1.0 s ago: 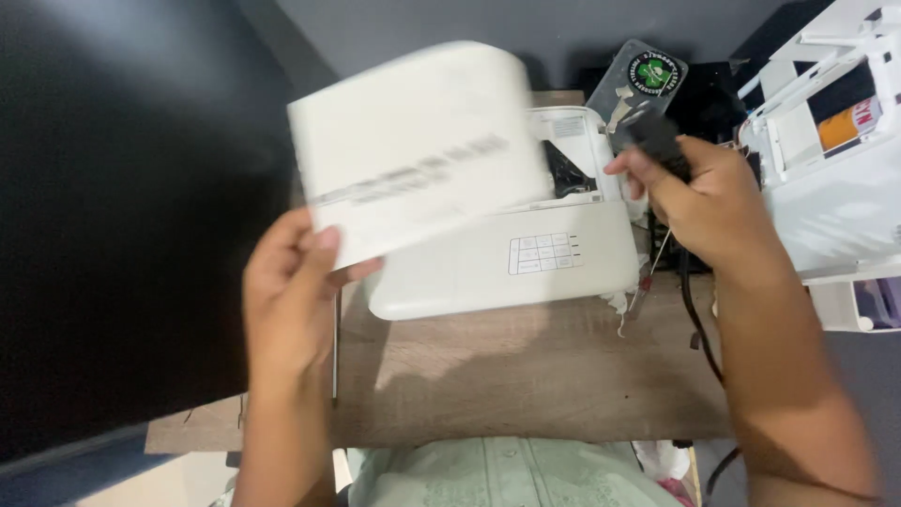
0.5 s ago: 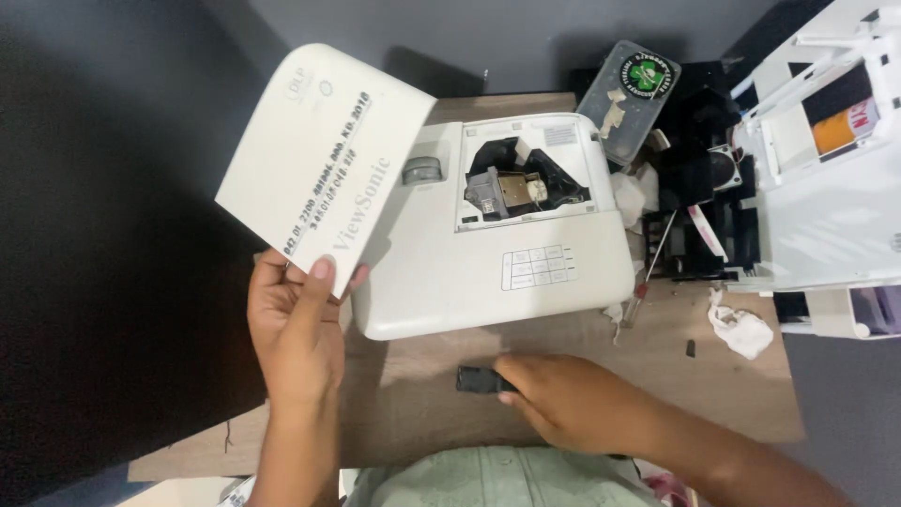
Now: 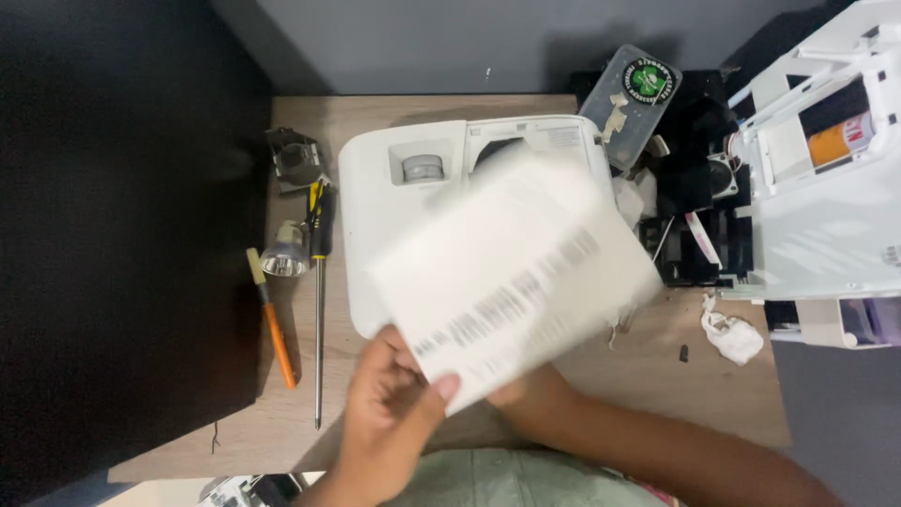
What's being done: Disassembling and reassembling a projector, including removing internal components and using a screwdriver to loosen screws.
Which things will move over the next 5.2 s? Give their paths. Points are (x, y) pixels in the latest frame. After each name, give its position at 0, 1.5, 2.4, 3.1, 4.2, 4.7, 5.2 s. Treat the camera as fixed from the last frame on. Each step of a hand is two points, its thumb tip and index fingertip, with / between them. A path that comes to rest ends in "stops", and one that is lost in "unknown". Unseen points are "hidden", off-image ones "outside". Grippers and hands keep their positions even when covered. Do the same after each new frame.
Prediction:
white ViewSonic projector lamp cover: (514, 279) (414, 204) (383, 207) (369, 223) (380, 135) stops
black power cord: hidden (620, 162) (647, 391) stops
left hand: (446, 379)/(430, 362) (367, 269)/(351, 248) (335, 278)/(325, 251) (321, 302)/(307, 272) (354, 225)/(330, 203) (360, 235)/(335, 214) (356, 237)/(330, 213)
right hand: (478, 389)/(486, 377) (631, 186)/(641, 176) (606, 201)/(597, 194) (590, 193)/(605, 205) (584, 201)/(578, 199) stops

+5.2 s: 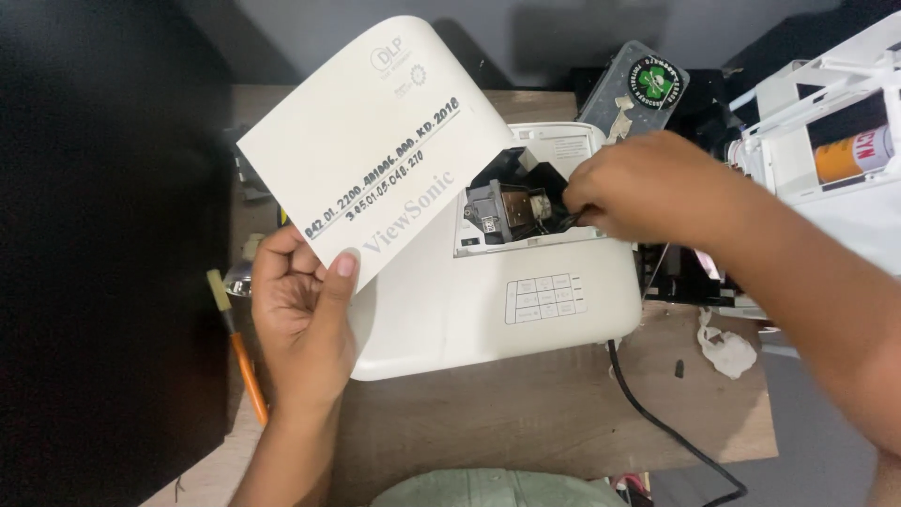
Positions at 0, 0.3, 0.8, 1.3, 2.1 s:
right hand: (594, 221)/(584, 221) (530, 215)/(497, 182) (515, 234)/(494, 186) (521, 235)/(501, 185) (488, 226)/(490, 217)

